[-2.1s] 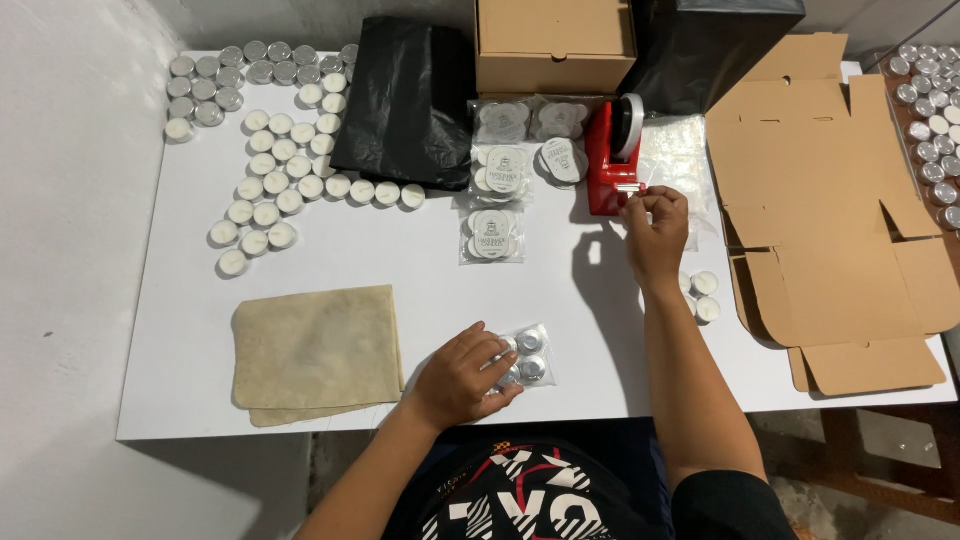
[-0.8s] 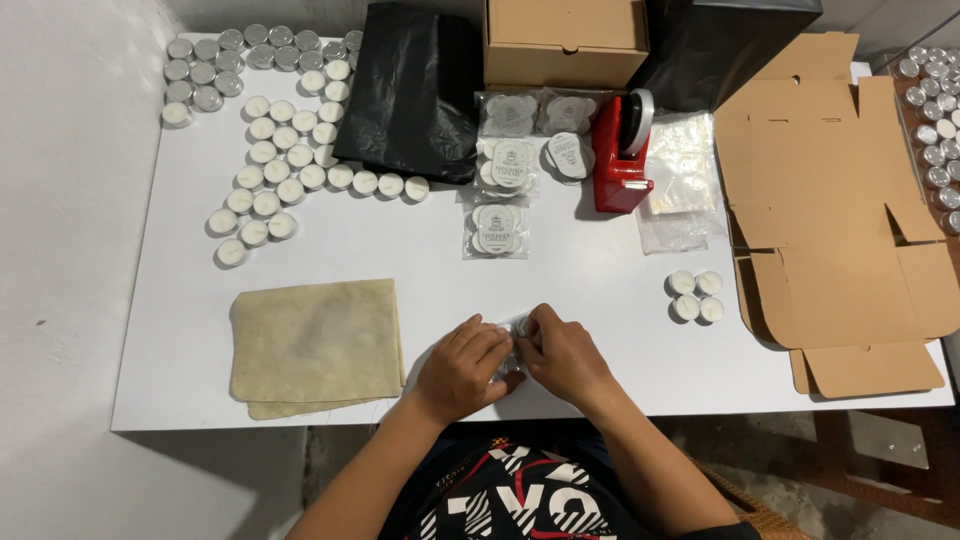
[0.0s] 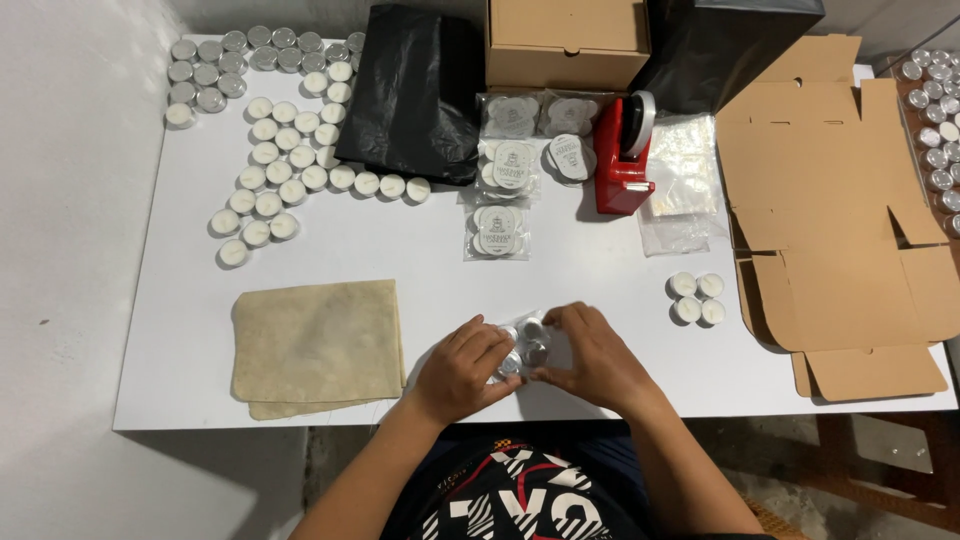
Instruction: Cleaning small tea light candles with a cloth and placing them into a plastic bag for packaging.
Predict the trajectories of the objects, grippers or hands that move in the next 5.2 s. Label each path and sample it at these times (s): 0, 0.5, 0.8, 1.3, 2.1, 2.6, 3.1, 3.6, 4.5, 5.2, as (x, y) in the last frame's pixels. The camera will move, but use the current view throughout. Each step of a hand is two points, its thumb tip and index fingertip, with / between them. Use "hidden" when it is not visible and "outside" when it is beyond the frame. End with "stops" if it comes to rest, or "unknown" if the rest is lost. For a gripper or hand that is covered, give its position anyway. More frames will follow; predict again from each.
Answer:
filled clear packet of tea lights with label: (522, 347) (517, 346) (516, 341) (513, 335) (503, 340) (499, 331) (507, 223) stops
left hand: (524, 372)/(512, 343) (519, 376)/(486, 319) (491, 327)/(510, 315) (490, 322)/(500, 314) (493, 335)/(501, 311) (485, 326)/(492, 301) (473, 318)/(488, 301) (476, 320)/(492, 308) stops
right hand: (536, 377)/(545, 322) (531, 359)/(528, 332) (531, 345)/(519, 348) (533, 329)/(534, 298) (519, 347)/(522, 329) (505, 332)/(510, 318) (510, 234)/(540, 204) (577, 275)/(606, 309) (698, 211)/(688, 208) (706, 215)/(701, 220)

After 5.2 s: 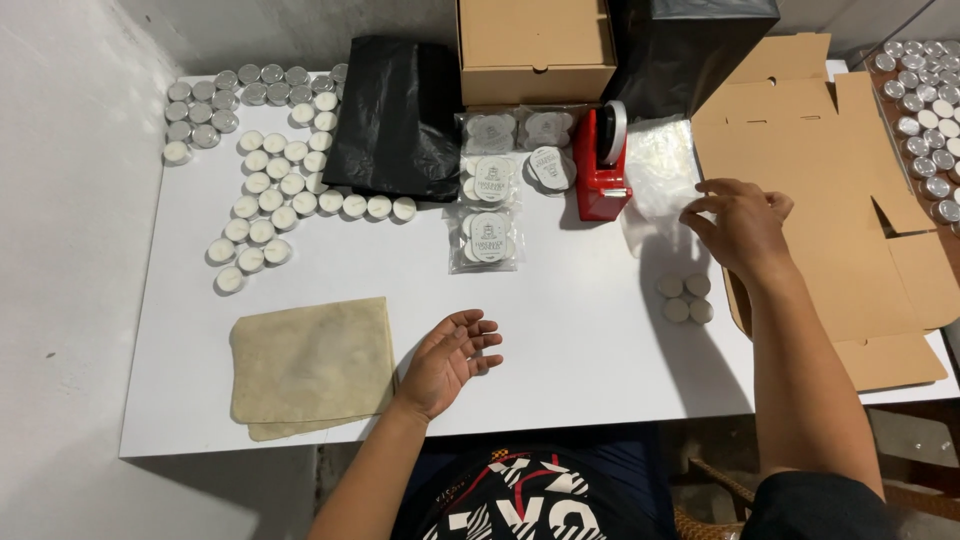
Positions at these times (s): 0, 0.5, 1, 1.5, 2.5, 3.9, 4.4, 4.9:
clear plastic bag: (663, 225) (599, 312) (509, 326) (484, 317) stops
white tea light candle: (675, 309) (675, 309) (675, 309) (675, 309) (675, 309) (534, 358) (528, 351) (486, 294)
left hand: (465, 329)/(481, 317) (489, 353)/(498, 314) (503, 354)/(498, 347) (509, 351)/(499, 344) (515, 360)/(506, 355) (512, 359)/(517, 355) stops
right hand: (688, 215)/(684, 219) (670, 292)/(667, 287) (547, 315)/(563, 277) (525, 352)/(518, 342) (553, 352)/(554, 327) (535, 368)/(539, 355) (538, 368)/(536, 359) (607, 330)/(618, 311)

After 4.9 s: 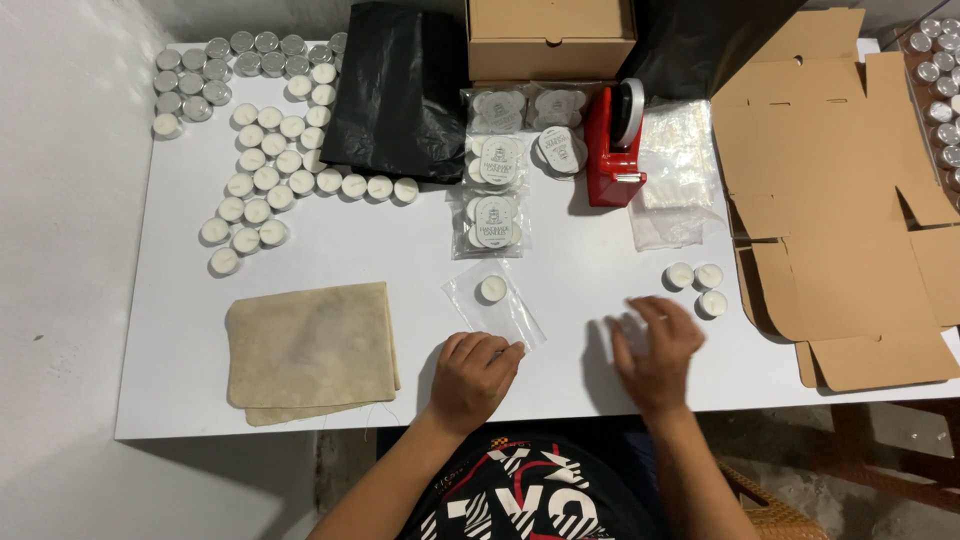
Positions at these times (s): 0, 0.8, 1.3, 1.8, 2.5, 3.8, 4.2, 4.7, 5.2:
white tea light candle: (713, 303) (576, 342) (529, 348) (522, 342) (465, 292) stops
white tea light candle: (679, 274) (679, 274) (679, 274) (679, 274) (679, 274) (526, 339) (507, 312) (500, 302) (500, 302)
white tea light candle: (708, 276) (708, 276) (708, 276) (708, 276) (708, 276) (708, 276) (708, 276) (638, 304) (572, 330)
right hand: (614, 322)/(627, 303) (569, 357)/(571, 341) (532, 362)/(531, 349) (516, 357)/(521, 354) (534, 358)/(538, 353) (526, 348)/(532, 345) (527, 357)/(525, 342) (674, 287)/(699, 260) (562, 344)/(573, 320)

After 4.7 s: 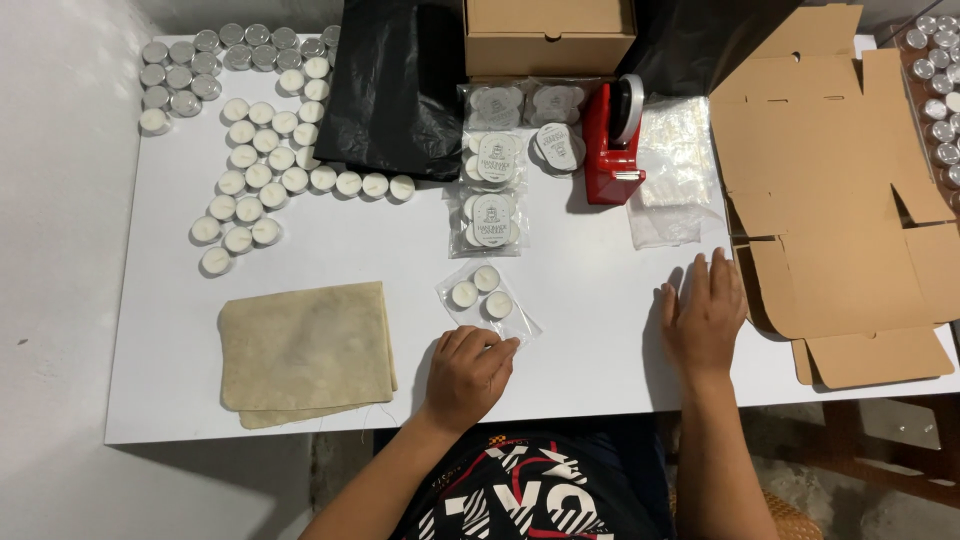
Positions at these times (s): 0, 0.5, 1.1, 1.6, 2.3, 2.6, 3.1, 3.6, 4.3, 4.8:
white tea light candle: (638, 302) (571, 329) (512, 333) (473, 316) stops
white printed paper label: hidden hidden hidden hidden (554, 144) (554, 144) (554, 144) (550, 145) (544, 281) (527, 382)
right hand: (672, 286)/(698, 260) (560, 343)/(571, 320) (530, 351)/(519, 348) (522, 354)/(512, 330) (581, 301)/(581, 272) (531, 350)/(527, 312) (552, 187)/(554, 161) (568, 187)/(563, 166) (567, 280)/(557, 274) (547, 371)/(522, 365)

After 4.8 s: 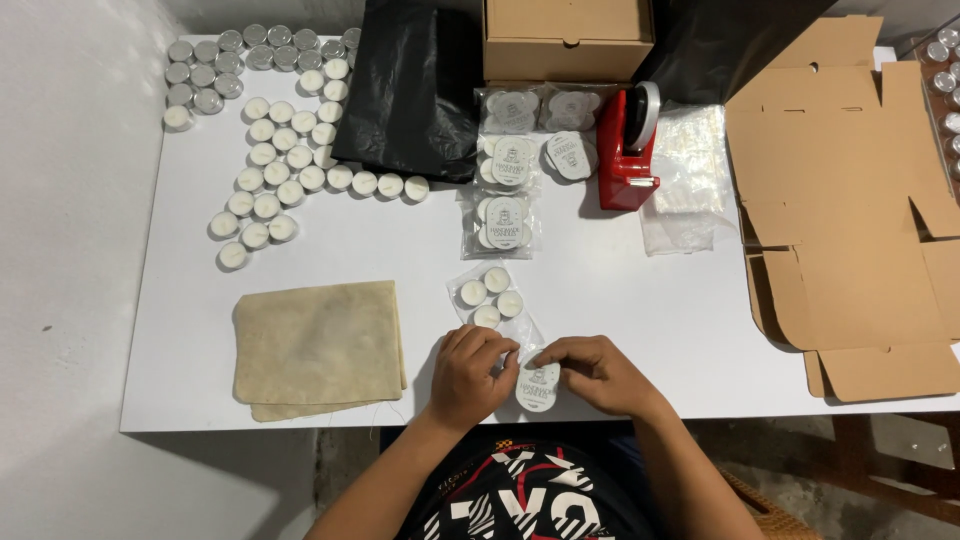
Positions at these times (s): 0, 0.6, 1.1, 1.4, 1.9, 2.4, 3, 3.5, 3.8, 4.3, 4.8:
white printed paper label: (537, 382) (529, 359) (525, 344) (515, 331) (504, 322) (493, 310) stops
left hand: (511, 350)/(513, 352) (519, 349)/(519, 349) (517, 348)/(517, 350) (519, 349)/(518, 349) (516, 347)/(518, 347) (515, 348)/(521, 350) (518, 353)/(525, 355) (522, 365)/(521, 358) (480, 361)/(482, 356) (462, 349)/(474, 346) (486, 353)/(499, 355)
right hand: (558, 372)/(532, 366) (528, 345)/(533, 339) (521, 371)/(519, 333) (524, 365)/(523, 340) (519, 361)/(512, 335) (533, 335)/(549, 327) (525, 335)/(530, 309) (523, 357)/(530, 318) (584, 319)/(587, 345) (587, 316)/(582, 354) (547, 349)/(534, 315)

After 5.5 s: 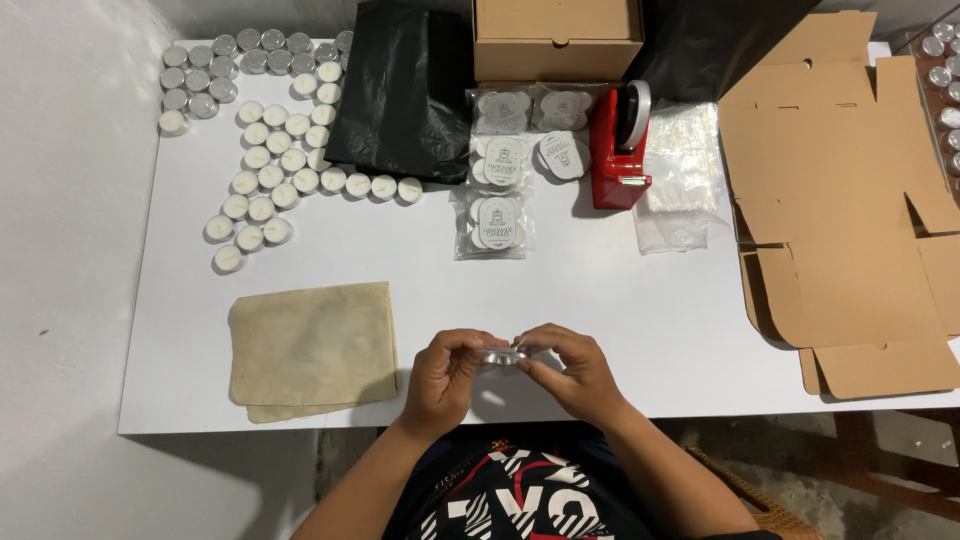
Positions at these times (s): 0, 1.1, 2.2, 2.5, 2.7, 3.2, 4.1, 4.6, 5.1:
left hand: (481, 348)/(484, 352) (490, 336)/(492, 325) (511, 390)/(509, 358) (512, 394)/(507, 365) (515, 394)/(510, 366) (520, 392)/(512, 366) (518, 389)/(511, 366) (514, 373)/(508, 359) (509, 373)/(507, 357)
right hand: (517, 362)/(515, 343) (539, 332)/(538, 323) (542, 336)/(536, 348) (539, 364)/(526, 365) (542, 380)/(531, 372) (645, 162)/(639, 167) (609, 217)/(612, 221) (521, 349)/(525, 333) (519, 347)/(528, 336)

